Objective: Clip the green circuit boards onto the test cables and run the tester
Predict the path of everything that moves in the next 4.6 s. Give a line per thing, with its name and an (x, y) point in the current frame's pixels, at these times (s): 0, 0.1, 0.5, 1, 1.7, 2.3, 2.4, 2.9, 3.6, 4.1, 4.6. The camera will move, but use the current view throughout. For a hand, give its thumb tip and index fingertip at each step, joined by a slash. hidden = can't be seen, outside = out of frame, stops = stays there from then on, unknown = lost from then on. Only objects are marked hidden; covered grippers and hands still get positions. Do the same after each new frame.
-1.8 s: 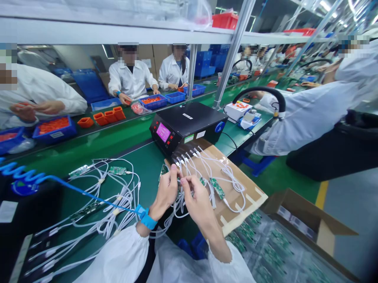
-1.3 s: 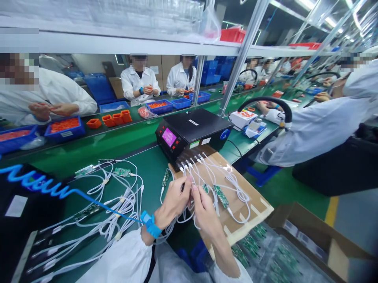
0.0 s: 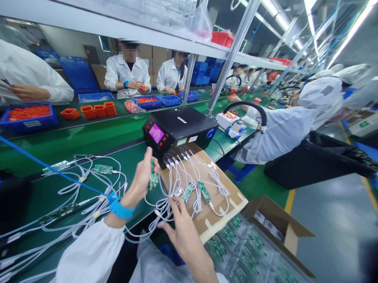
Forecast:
green circuit board: (162, 187) (161, 187) (183, 178) (201, 180) (196, 188) (192, 196) (195, 193) (209, 178) (205, 170) (210, 183) (217, 201)
green circuit board: (188, 193) (188, 193) (188, 193) (211, 188) (190, 168) (197, 176) (196, 175) hidden hidden hidden (234, 202)
green circuit board: (204, 191) (204, 191) (204, 191) (204, 191) (204, 191) (204, 191) (205, 192) (214, 183) (209, 174) (204, 165) (216, 201)
white test cable: (164, 209) (170, 205) stops
white test cable: (198, 200) (198, 200) (199, 203) (207, 202) (211, 201) stops
white test cable: (219, 183) (219, 183) (219, 183) (219, 183) (219, 183) (219, 183) (219, 185) (222, 194) (223, 193) (218, 184) (225, 187)
right hand: (162, 222)/(165, 202) (164, 223)/(169, 197) (200, 187)/(197, 188) (215, 192)/(208, 202) (196, 214)/(192, 222) (212, 189)/(208, 182) (209, 182)/(206, 181) (224, 177)/(221, 188) (215, 193)/(218, 201) (209, 202)/(211, 205) (225, 217)/(215, 200)

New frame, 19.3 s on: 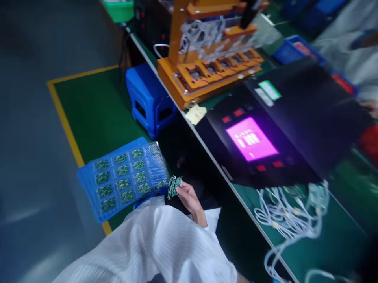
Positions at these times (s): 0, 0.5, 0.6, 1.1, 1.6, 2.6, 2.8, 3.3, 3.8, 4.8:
green circuit board: hidden hidden (340, 269) (340, 269) (340, 269) (340, 269) (340, 269) (340, 269) (353, 268) outside
stack of green circuit boards: (174, 186) (266, 268) outside outside outside outside outside outside outside outside
right hand: (176, 187)/(170, 182) outside/(269, 251) outside/(299, 276) outside outside outside outside outside outside (321, 243)/(316, 239)

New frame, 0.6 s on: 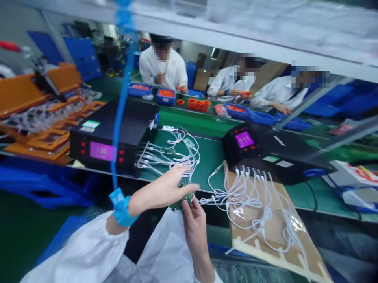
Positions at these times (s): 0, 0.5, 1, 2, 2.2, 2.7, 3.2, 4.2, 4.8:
green circuit board: (217, 169) (217, 169) (217, 169) (217, 169) (217, 169) (217, 169) (219, 161) (215, 146) (210, 148)
stack of green circuit boards: (182, 202) (219, 187) (231, 170) (233, 148) (233, 149) (226, 156) (224, 152) (217, 136) (213, 137)
white test cable: (211, 187) (211, 187) (211, 187) (211, 187) (211, 187) (211, 187) (211, 187) (212, 182) (220, 181)
left hand: (201, 186)/(198, 172) (226, 195)/(216, 183) (231, 175)/(231, 169) (245, 142)/(238, 143) (249, 140)/(243, 139) (231, 159)/(228, 158) (228, 156)/(224, 157) (226, 142)/(218, 142) (222, 146)/(214, 145)
right hand: (184, 200)/(182, 192) (227, 194)/(229, 187) (235, 171)/(229, 168) (237, 148)/(232, 151) (236, 149)/(229, 151) (230, 165)/(227, 165) (236, 164)/(228, 166) (200, 164)/(199, 165) (210, 160)/(209, 159)

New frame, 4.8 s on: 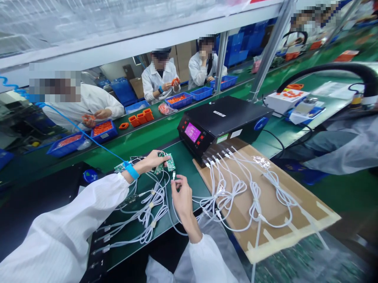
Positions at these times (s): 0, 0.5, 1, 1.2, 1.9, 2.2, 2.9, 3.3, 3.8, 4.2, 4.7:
stack of green circuit boards: (161, 156) (161, 156) (163, 157) (163, 158) (163, 159) (163, 157) (175, 165) (176, 167) (177, 168) stops
white test cable: (195, 198) (196, 199) (196, 200) (196, 199) (183, 188) (183, 188) (183, 188) (183, 188) (183, 188) (183, 188) hidden
white test cable: (172, 222) (172, 222) (172, 222) (172, 222) (172, 181) (172, 179) (172, 205) (171, 205) (171, 206) (170, 207) (170, 209)
left hand: (174, 158)/(168, 161) (175, 157)/(168, 162) (178, 161)/(170, 163) (178, 162)/(171, 164) (177, 162)/(170, 161) (176, 160)/(169, 161) (179, 168)/(182, 163) (180, 169)/(182, 166) stops
right hand: (174, 180)/(174, 177) (174, 179)/(172, 177) (174, 179)/(171, 178) (174, 180)/(170, 179) (170, 189)/(167, 191) (171, 189)/(167, 190) (187, 170)/(185, 169) (187, 168)/(186, 167) stops

